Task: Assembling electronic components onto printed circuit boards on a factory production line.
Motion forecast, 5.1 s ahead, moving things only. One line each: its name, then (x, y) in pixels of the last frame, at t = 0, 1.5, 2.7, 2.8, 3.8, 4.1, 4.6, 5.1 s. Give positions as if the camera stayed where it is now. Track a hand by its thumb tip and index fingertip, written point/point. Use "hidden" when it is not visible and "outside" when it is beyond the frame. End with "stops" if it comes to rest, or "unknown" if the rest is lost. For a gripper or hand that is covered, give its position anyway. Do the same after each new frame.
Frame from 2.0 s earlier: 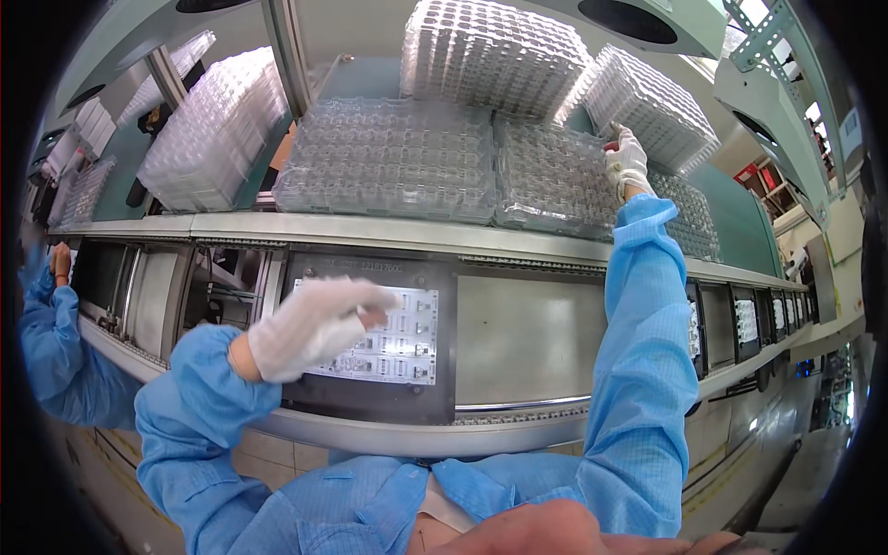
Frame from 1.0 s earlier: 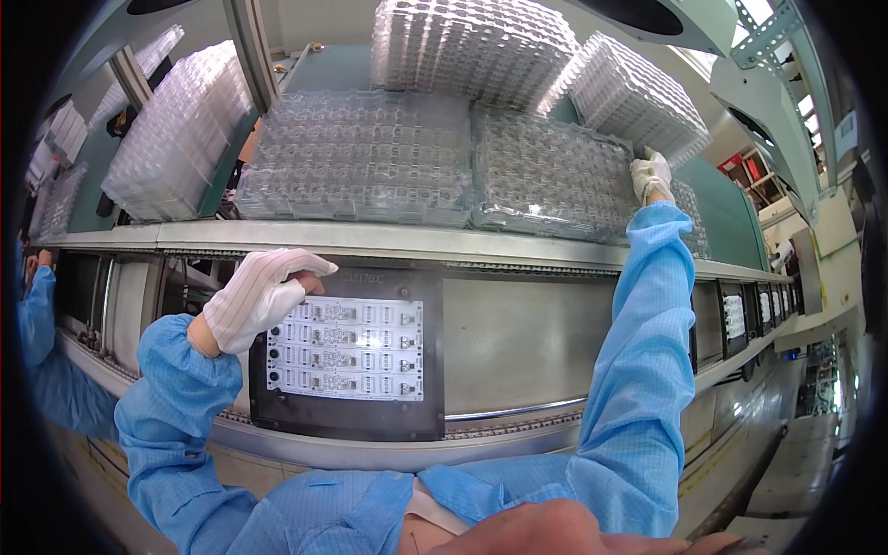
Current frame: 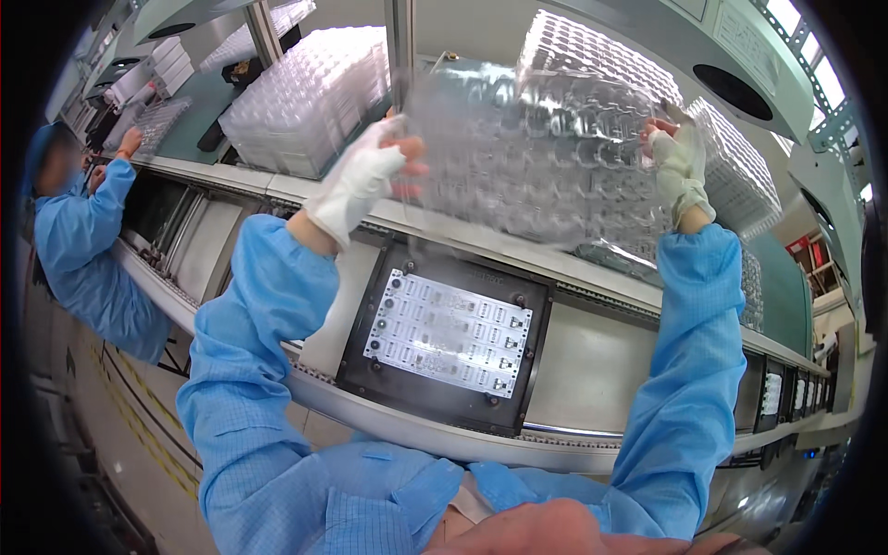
clear plastic tray: (534, 160) (483, 168) (469, 140) (466, 133) (274, 90) (277, 86) stops
clear plastic tray: hidden hidden (467, 150) (464, 142) (273, 96) (276, 92) (278, 85) (276, 84)
left hand: (408, 147)/(407, 123) (517, 283)/(516, 285) (373, 117)/(373, 108) (360, 115)/(362, 107) (227, 122)/(219, 123) (219, 94)/(222, 104) (268, 104)/(260, 90) (265, 114)/(260, 96)
right hand: (651, 126)/(656, 124) (584, 205)/(592, 181) (581, 173)/(591, 150) (587, 164)/(595, 139) (521, 230)/(529, 202) (557, 281)/(560, 257) (562, 321)/(557, 301) (546, 328)/(545, 310)

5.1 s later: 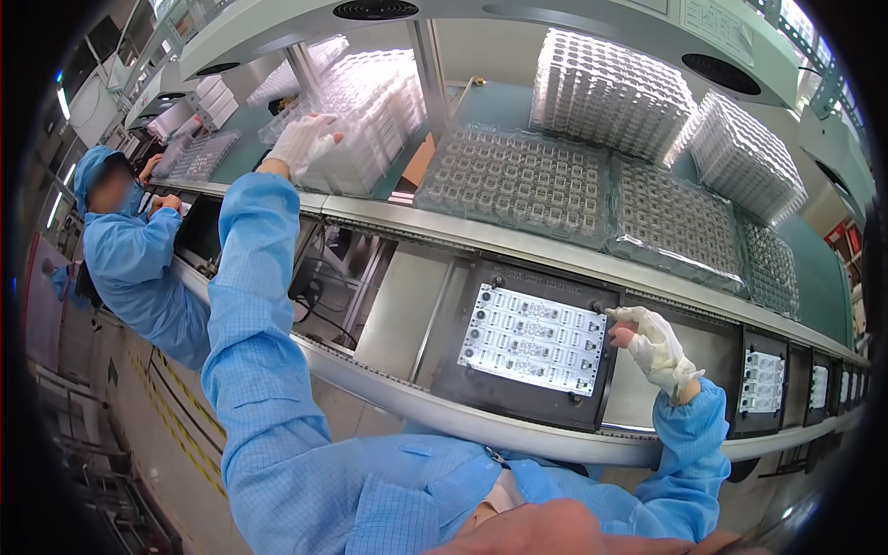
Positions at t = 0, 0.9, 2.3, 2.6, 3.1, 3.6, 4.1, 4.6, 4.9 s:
clear plastic tray: (347, 100) (335, 126) stops
clear plastic tray: (347, 104) (370, 108) hidden hidden hidden hidden hidden hidden hidden
small connector component: hidden hidden hidden (620, 290) (615, 294) (588, 303) hidden hidden hidden
left hand: (338, 132)/(331, 115) (395, 136)/(399, 111) (502, 306)/(525, 294) (504, 307)/(528, 296) (502, 299)/(529, 287) (500, 297)/(521, 290) (494, 298)/(511, 288) (491, 299)/(504, 289) (509, 252)/(523, 236)
right hand: (618, 332)/(615, 316) (644, 316)/(634, 308) (625, 250)/(624, 224) (621, 298)/(623, 273) (617, 303)/(618, 279) (595, 316)/(595, 271) (585, 320)/(564, 286) (578, 320)/(558, 292) (580, 328)/(561, 294)

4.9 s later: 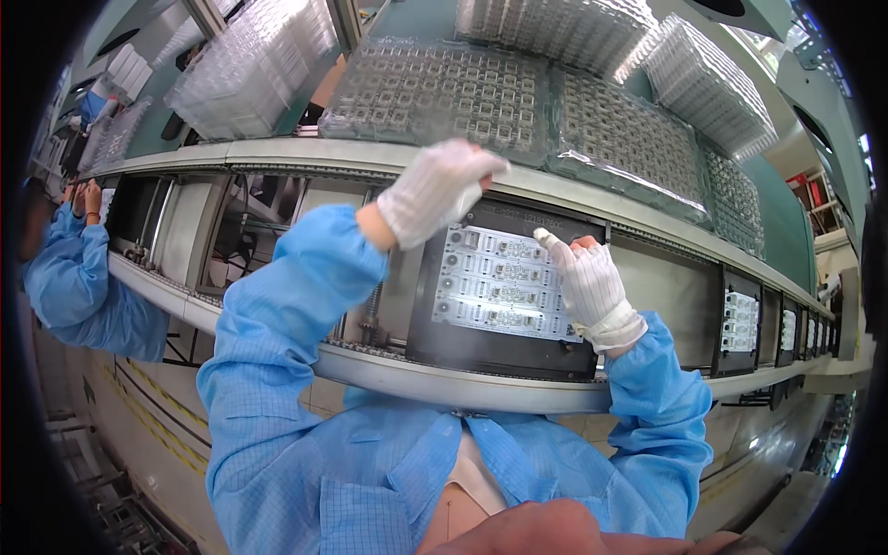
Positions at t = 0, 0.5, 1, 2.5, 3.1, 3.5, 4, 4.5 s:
small connector component: hidden hidden (593, 174) (567, 257) hidden hidden hidden (568, 283)
left hand: (482, 188)/(499, 168) (476, 129)/(491, 117) (473, 239)/(495, 228) (468, 270)/(484, 264) (463, 270)/(482, 251) (451, 272)/(472, 256) (450, 123)/(470, 105) (434, 146)/(459, 126)
right hand: (567, 270)/(545, 234) (603, 151)/(590, 119) (607, 182)/(596, 146) (578, 268)/(576, 218) (569, 284)/(548, 247) (568, 279)/(539, 247) (584, 275)/(564, 234) (582, 138)/(574, 107)

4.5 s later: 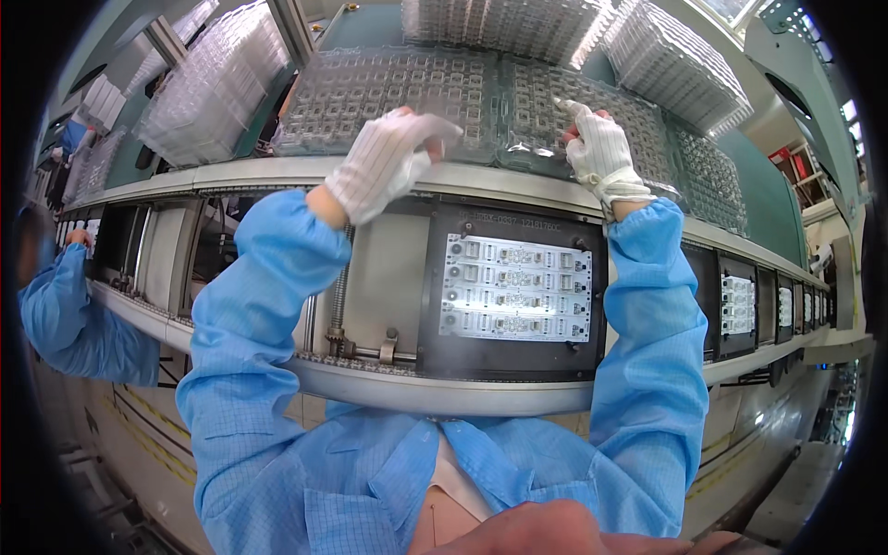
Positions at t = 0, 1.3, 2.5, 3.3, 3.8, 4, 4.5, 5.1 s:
small connector component: hidden (606, 231) hidden hidden (584, 310) stops
small connector component: hidden hidden hidden hidden hidden hidden (585, 191) (588, 230)
left hand: (427, 154)/(452, 132) (463, 300)/(495, 271) (459, 280)/(481, 259) (457, 146)/(476, 132) (446, 141)/(470, 120) (467, 227)/(495, 207) (471, 332)/(499, 313) (453, 331)/(484, 307)
right hand: (574, 134)/(564, 103) (589, 229)/(597, 211) (579, 306)/(557, 273) (586, 315)/(566, 282) (610, 150)/(599, 121) (590, 136)/(572, 111) (590, 199)/(582, 166) (588, 240)/(602, 218)

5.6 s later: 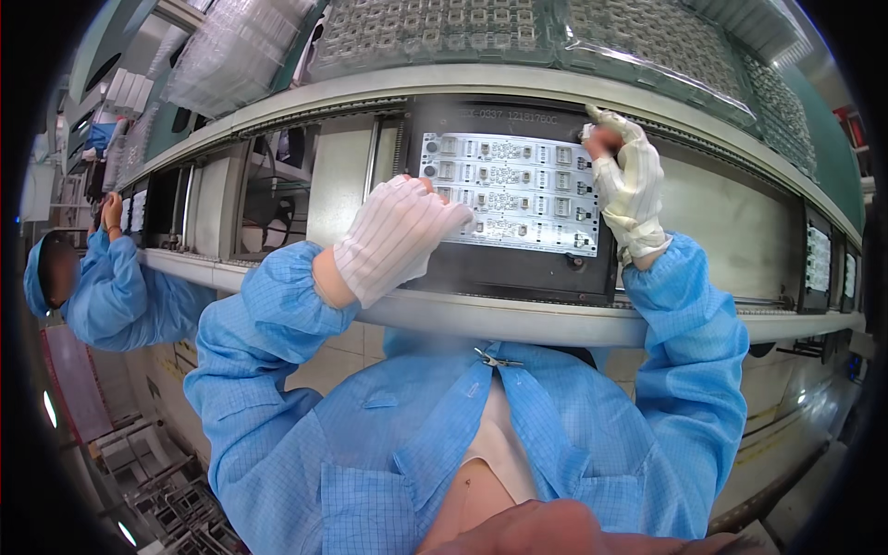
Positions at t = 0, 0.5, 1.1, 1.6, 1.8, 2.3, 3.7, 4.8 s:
small connector component: (588, 133) hidden hidden hidden hidden (646, 256) stops
left hand: (433, 226)/(457, 217) (448, 190)/(464, 165) (435, 192)/(450, 177) (420, 210)/(448, 181) (428, 204)/(452, 183) (420, 179)/(436, 164) (486, 214)/(514, 199) (470, 181)/(501, 173)
right hand: (589, 143)/(597, 114) (601, 248)/(571, 198) (610, 252)/(578, 195) (604, 259)/(559, 215) (593, 257)/(559, 209) (605, 258)/(602, 208) (593, 205)/(568, 173) (635, 111)/(597, 63)

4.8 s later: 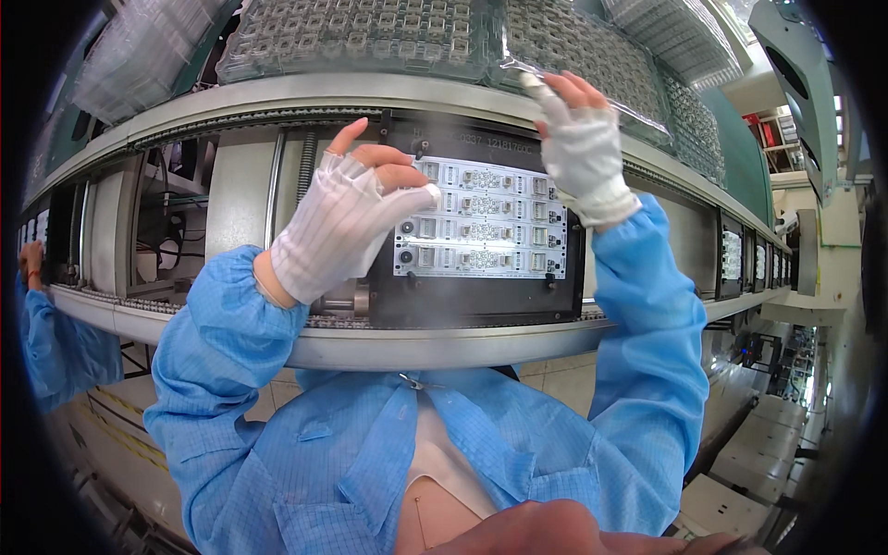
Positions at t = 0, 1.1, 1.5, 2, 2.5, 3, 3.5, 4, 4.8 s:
black carrier with white circuit board: (481, 219) (493, 216) (525, 223) (529, 223) (529, 223) (523, 223) (524, 224) (532, 221) (632, 215)
left hand: (390, 202)/(425, 195) (378, 195)/(413, 163) (409, 214)/(435, 188) (409, 222)/(432, 203) (446, 224)/(452, 199) (443, 217)/(443, 206) (437, 217)/(444, 208) (443, 207)/(459, 165) (284, 144)/(291, 130)
right hand: (551, 129)/(523, 83) (543, 186)/(509, 144) (478, 163)/(438, 120) (493, 108)/(449, 60) (522, 83)/(485, 36) (615, 211)/(623, 180) (600, 229)/(603, 193) (605, 186)/(612, 157) (540, 240)/(536, 229)

